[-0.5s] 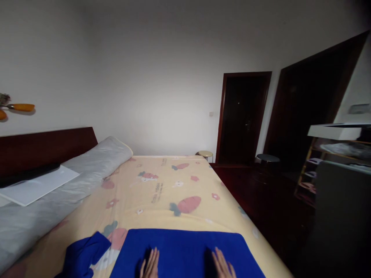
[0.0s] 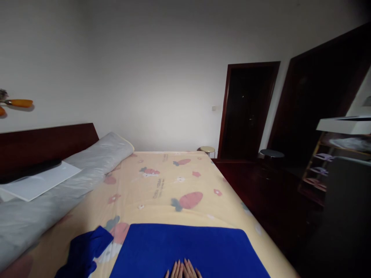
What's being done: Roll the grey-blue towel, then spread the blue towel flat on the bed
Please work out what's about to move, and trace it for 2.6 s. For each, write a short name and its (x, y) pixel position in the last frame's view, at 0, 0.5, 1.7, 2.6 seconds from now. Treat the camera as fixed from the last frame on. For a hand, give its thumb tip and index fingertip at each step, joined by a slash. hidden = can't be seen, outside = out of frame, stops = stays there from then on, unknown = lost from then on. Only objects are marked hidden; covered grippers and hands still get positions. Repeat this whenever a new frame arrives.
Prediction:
blue towel: (187, 256) (187, 262) (188, 266) (188, 266)
right hand: (179, 275)/(174, 260) outside/(178, 267) outside/(182, 266) outside/(182, 268)

